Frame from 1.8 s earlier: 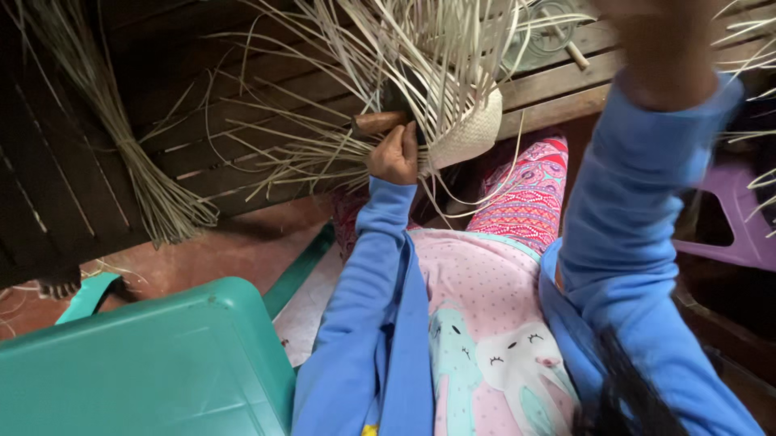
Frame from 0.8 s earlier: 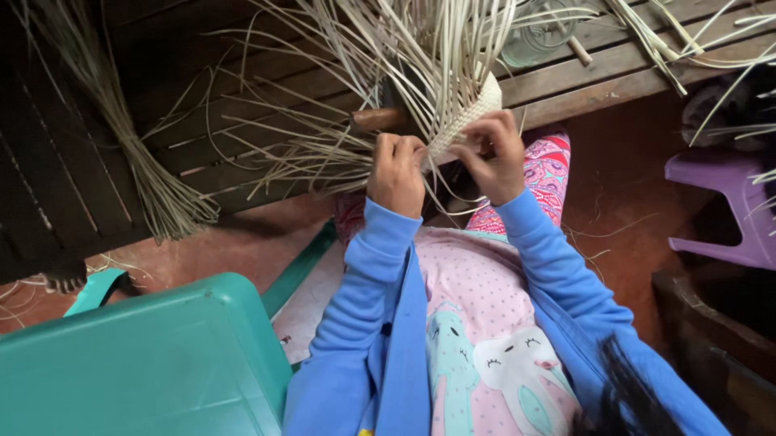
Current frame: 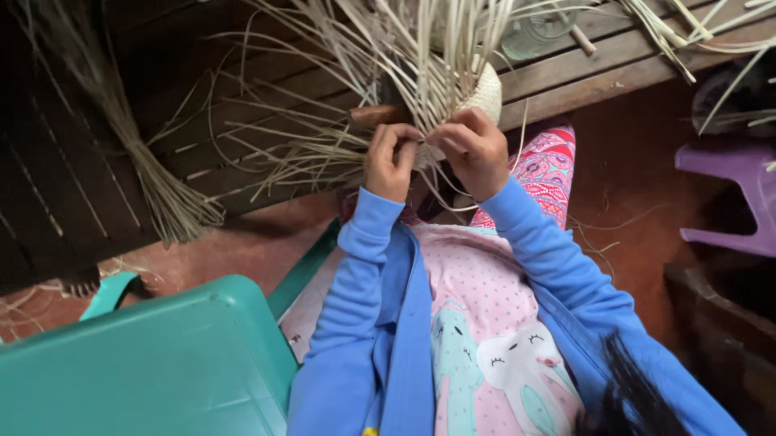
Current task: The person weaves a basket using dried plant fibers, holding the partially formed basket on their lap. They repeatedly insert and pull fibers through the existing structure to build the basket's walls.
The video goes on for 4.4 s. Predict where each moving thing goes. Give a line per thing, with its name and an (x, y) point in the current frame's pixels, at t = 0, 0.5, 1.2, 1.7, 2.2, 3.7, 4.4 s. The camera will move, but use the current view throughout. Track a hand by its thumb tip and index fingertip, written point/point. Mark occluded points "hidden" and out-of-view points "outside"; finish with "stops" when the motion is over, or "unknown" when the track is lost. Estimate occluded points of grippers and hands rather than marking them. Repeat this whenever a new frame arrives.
partly woven fiber basket: (461, 99) (461, 110) (462, 106) (464, 106) (462, 110) (457, 117) (448, 105)
right hand: (434, 134)/(429, 136) (446, 161)/(495, 79) (440, 152)/(491, 71) (440, 151)/(493, 71) (469, 100)/(492, 76) (468, 107)/(478, 107) (434, 124)/(437, 121)

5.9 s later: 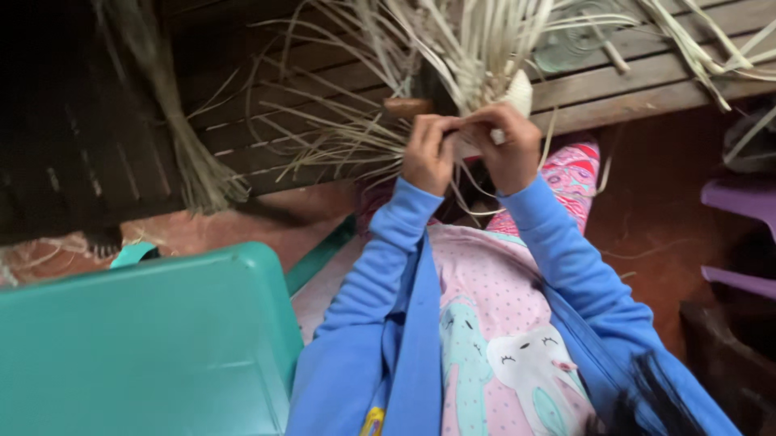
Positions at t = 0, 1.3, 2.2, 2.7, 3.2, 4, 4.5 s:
partly woven fiber basket: (487, 97) (502, 98) (513, 89) (518, 88) (515, 96) (516, 87) (511, 94)
left hand: (454, 131)/(460, 123) (464, 120)/(452, 94) (463, 125)/(466, 128) (468, 127)/(460, 127) (459, 121)/(447, 120) (470, 122)/(460, 118) (479, 122)/(458, 96)
right hand: (471, 122)/(467, 120) (471, 154)/(484, 152) (476, 125)/(487, 123) (476, 129)/(489, 123) (486, 163)/(493, 157) (490, 120)/(502, 100) (477, 146)/(485, 140)

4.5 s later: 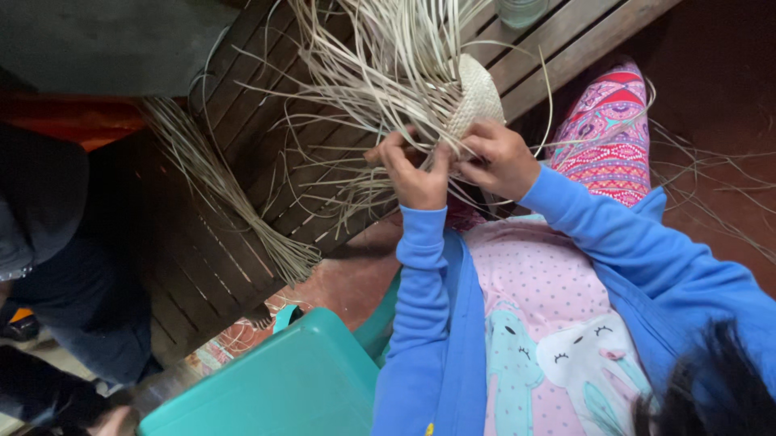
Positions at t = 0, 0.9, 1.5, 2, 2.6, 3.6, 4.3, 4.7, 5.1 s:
left hand: (445, 141)/(413, 131) (438, 136)/(432, 135) (439, 126)/(391, 103) (449, 133)/(397, 108) (448, 132)/(396, 108) (446, 132)/(396, 103) (451, 131)/(407, 118) (446, 130)/(423, 116) (446, 132)/(438, 121)
right hand: (452, 163)/(457, 155) (443, 141)/(451, 133) (734, 185)/(667, 196) (763, 188)/(721, 207) outside (470, 125)/(471, 115) (459, 156)/(464, 146) (444, 118)/(439, 111) (452, 126)/(453, 119)

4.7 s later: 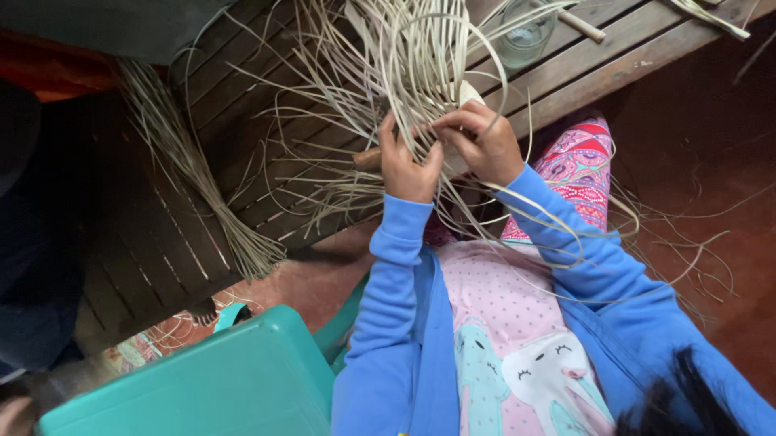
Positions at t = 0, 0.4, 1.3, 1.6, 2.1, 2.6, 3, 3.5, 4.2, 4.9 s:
left hand: (438, 143)/(419, 126) (437, 145)/(432, 133) (447, 137)/(408, 103) (444, 135)/(421, 111) (440, 136)/(414, 110) (448, 126)/(379, 96) (441, 135)/(435, 111) (446, 131)/(394, 99) (423, 133)/(396, 110) (432, 130)/(387, 97)
right hand: (439, 131)/(436, 123) (444, 140)/(447, 133) (457, 131)/(452, 130) (445, 125)/(435, 117) (443, 134)/(447, 127) (456, 128)/(460, 136) (453, 124)/(446, 118) (451, 151)/(457, 146) (438, 133)/(426, 129) (469, 151)/(476, 145)

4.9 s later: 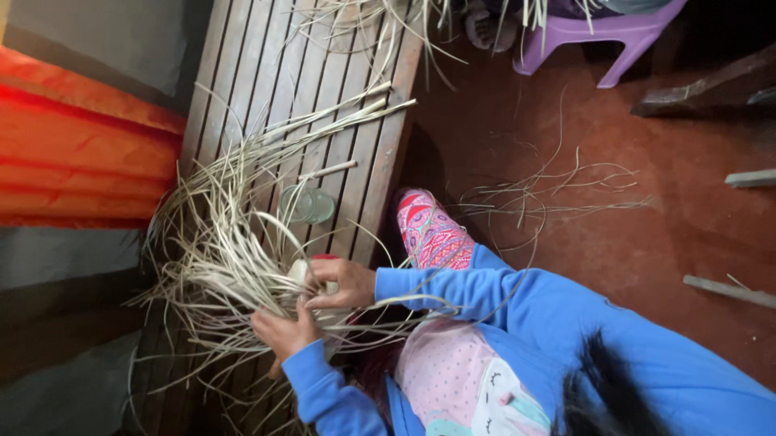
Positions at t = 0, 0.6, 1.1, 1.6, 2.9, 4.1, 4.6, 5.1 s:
partly woven fiber basket: (295, 281) (298, 279) (299, 282) (289, 277) (296, 278) (302, 287) (297, 299) (301, 297)
left hand: (301, 298)/(257, 309) (304, 298)/(266, 309) (303, 301)/(278, 305) (305, 290)/(274, 295) (307, 285)/(291, 289) (300, 280)/(266, 292) (230, 305)/(231, 311) (290, 321)/(273, 324)
right hand: (306, 307)/(311, 296) (306, 289)/(303, 286) (305, 291)/(298, 290) (307, 297)/(302, 292) (289, 289)/(289, 281) (318, 316)/(292, 265) (332, 352)/(288, 288) (331, 346)/(292, 289)

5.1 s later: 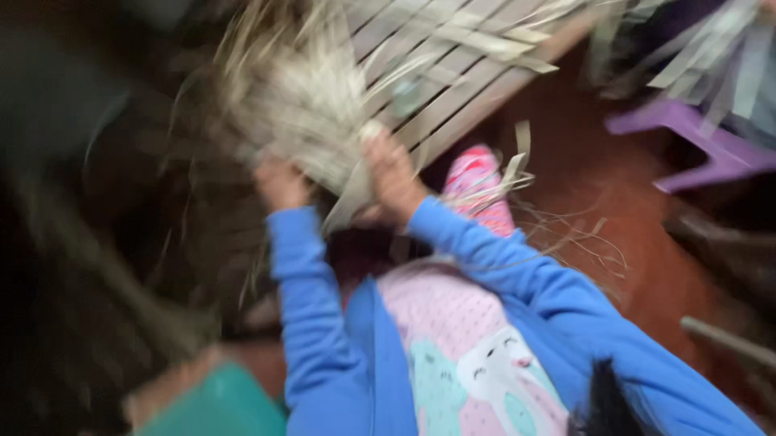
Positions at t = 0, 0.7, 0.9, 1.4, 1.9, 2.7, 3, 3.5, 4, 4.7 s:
left hand: (313, 178)/(294, 170) (326, 167)/(338, 182) (335, 170)/(339, 182) (353, 193)/(342, 198) (344, 191)/(340, 197) (293, 247)/(288, 231) (349, 184)/(338, 186) (342, 189)/(340, 197) stops
right hand: (353, 222)/(366, 146) (369, 212)/(378, 141) (377, 172)/(376, 143) (365, 143)/(369, 143) (322, 232)/(320, 234) (346, 199)/(338, 179) (348, 200)/(339, 178) (392, 160)/(372, 137) (533, 40)/(522, 22) (373, 163)/(372, 140)

